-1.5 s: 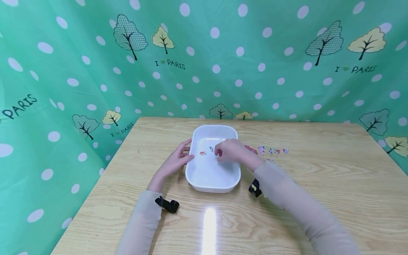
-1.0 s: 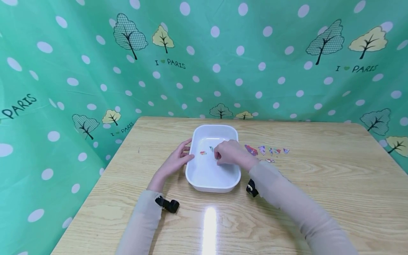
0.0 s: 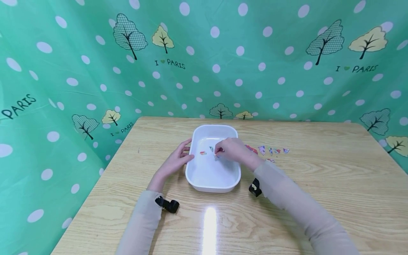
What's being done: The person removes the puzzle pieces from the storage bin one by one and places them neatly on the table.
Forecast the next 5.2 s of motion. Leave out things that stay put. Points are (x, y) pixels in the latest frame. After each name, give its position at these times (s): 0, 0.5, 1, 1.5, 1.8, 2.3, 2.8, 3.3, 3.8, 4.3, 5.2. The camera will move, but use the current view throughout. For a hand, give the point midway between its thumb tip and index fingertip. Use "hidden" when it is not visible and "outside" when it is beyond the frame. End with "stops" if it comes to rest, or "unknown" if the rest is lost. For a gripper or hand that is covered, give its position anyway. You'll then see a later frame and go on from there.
small blue and purple puzzle piece: (217, 157) (226, 146) (242, 144) (255, 147) (263, 151) (275, 154) (279, 160) stops
right hand: (213, 156) (223, 145) (239, 141) (254, 144) (262, 148) (275, 154) (278, 158) (279, 158) (273, 153) (250, 143) (212, 148)

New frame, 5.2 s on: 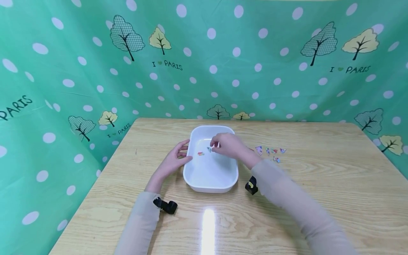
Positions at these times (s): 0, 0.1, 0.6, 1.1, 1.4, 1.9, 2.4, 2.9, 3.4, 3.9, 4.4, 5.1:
small red-orange puzzle piece: (201, 154) (201, 154) (201, 154) (200, 153) (200, 154) (202, 159) (203, 159) (204, 158) (209, 153) (218, 147) (233, 143) (257, 144)
right hand: (209, 149) (207, 150) (200, 154) (199, 156) (199, 157) (201, 161) (201, 161) (202, 159) (208, 154) (217, 149) (234, 144) (258, 146)

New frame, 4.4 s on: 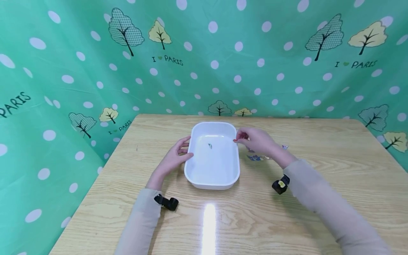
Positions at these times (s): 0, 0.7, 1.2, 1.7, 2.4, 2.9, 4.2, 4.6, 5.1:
small red-orange puzzle piece: (235, 141) (259, 142) (275, 147) (285, 152) (285, 155) hidden (285, 155) stops
right hand: (235, 141) (260, 143) (278, 147) (287, 153) (286, 154) (273, 146) (212, 140) (206, 144) (207, 147)

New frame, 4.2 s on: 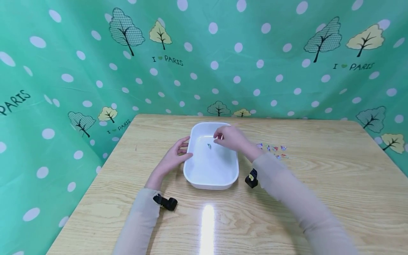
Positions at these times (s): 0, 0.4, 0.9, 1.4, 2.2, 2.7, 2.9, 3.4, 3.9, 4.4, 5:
small green puzzle piece: (209, 146) (209, 146) (209, 145) (209, 149) (211, 146) (213, 144) (215, 141) (229, 137) (245, 140) (264, 145) (285, 152)
right hand: (212, 140) (205, 145) (206, 147) (207, 153) (209, 152) (213, 144) (215, 142) (228, 136) (245, 139) (266, 145) (286, 152)

